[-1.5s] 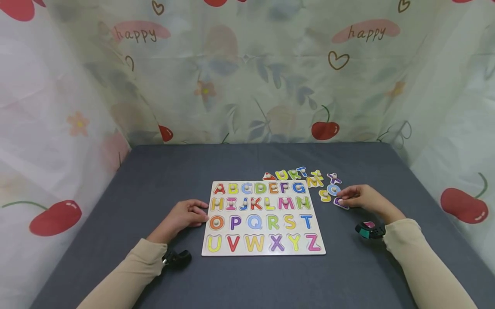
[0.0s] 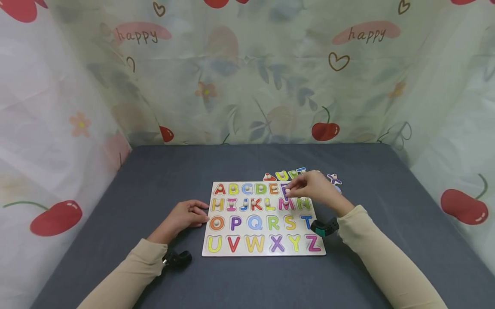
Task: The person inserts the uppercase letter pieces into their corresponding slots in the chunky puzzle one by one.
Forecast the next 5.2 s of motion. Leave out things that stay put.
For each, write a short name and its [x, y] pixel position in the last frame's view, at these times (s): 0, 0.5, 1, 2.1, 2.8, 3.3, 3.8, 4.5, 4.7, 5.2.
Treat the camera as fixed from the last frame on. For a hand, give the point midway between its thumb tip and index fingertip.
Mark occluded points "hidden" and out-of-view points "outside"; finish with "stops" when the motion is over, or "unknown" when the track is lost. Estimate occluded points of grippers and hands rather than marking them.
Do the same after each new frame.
purple letter P piece: [286, 192] [241, 212] [234, 223] stops
light blue letter Q piece: [338, 190] [338, 190] [338, 190] [338, 190] [338, 190] [338, 190] [338, 190] [333, 191] [329, 182] [285, 187]
right hand: [285, 192] [243, 209] [235, 219] [235, 221] [259, 194] [317, 169] [328, 184] [329, 189] [324, 181] [284, 186]

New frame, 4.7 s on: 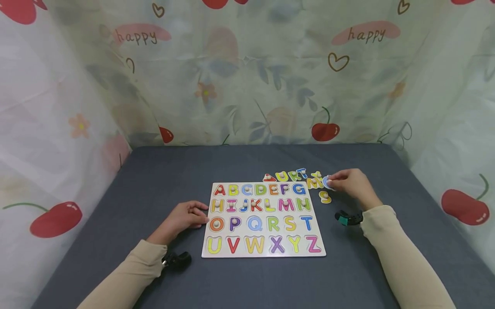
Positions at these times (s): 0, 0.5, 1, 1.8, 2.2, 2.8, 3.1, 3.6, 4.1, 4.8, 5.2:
light blue letter Q piece: [329, 183] [285, 188] [255, 218] [253, 223] stops
right hand: [324, 181] [284, 187] [256, 215] [253, 222] [251, 221] [269, 196] [289, 169] stops

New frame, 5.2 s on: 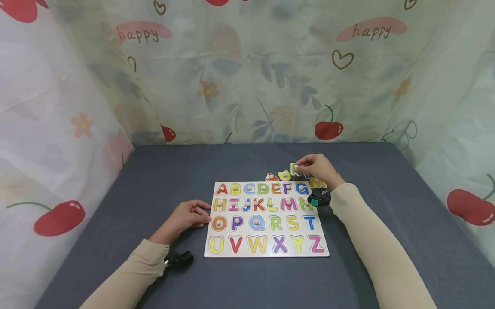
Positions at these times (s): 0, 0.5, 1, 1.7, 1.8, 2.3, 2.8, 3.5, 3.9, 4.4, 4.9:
green letter R piece: [295, 169] [280, 189] [275, 221] stops
yellow letter S piece: [328, 197] [328, 197] [328, 197] [328, 197] [328, 197] [328, 197] [328, 197] [328, 197] [328, 196] [328, 195] [319, 187]
right hand: [294, 168] [280, 189] [275, 216] [274, 220] [274, 220] [273, 221] [284, 208] [323, 187] [324, 192] [323, 194] [316, 185]

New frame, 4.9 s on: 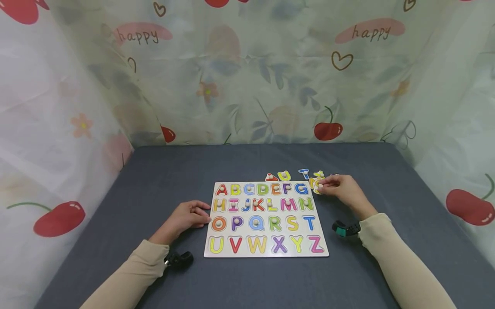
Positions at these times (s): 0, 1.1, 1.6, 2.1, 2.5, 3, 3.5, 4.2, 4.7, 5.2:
yellow letter S piece: [319, 187] [293, 218] [293, 222] stops
right hand: [316, 186] [292, 218] [290, 221] [289, 221] [289, 221] [289, 221] [298, 189] [302, 165] [302, 171] [303, 173]

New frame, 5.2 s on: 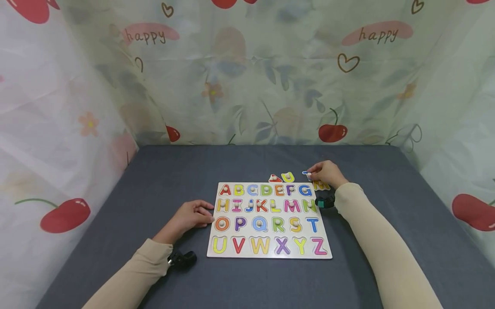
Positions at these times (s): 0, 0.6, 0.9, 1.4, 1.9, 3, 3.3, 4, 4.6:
blue letter T piece: [308, 175] [311, 169] [311, 179] [312, 209] [311, 222] stops
right hand: [307, 174] [309, 170] [309, 180] [309, 208] [309, 220] [309, 223] [309, 222] [305, 186] [287, 168]

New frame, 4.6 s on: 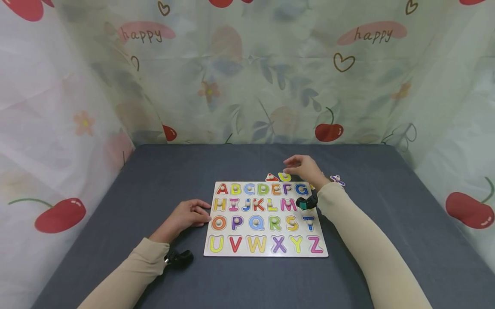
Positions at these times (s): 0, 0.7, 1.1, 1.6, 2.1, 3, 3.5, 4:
yellow letter U piece: [285, 177] [284, 176] [278, 170] [242, 188] [220, 226] [215, 243] stops
right hand: [283, 167] [282, 175] [277, 169] [243, 188] [222, 226] [215, 242] [215, 241] [230, 219]

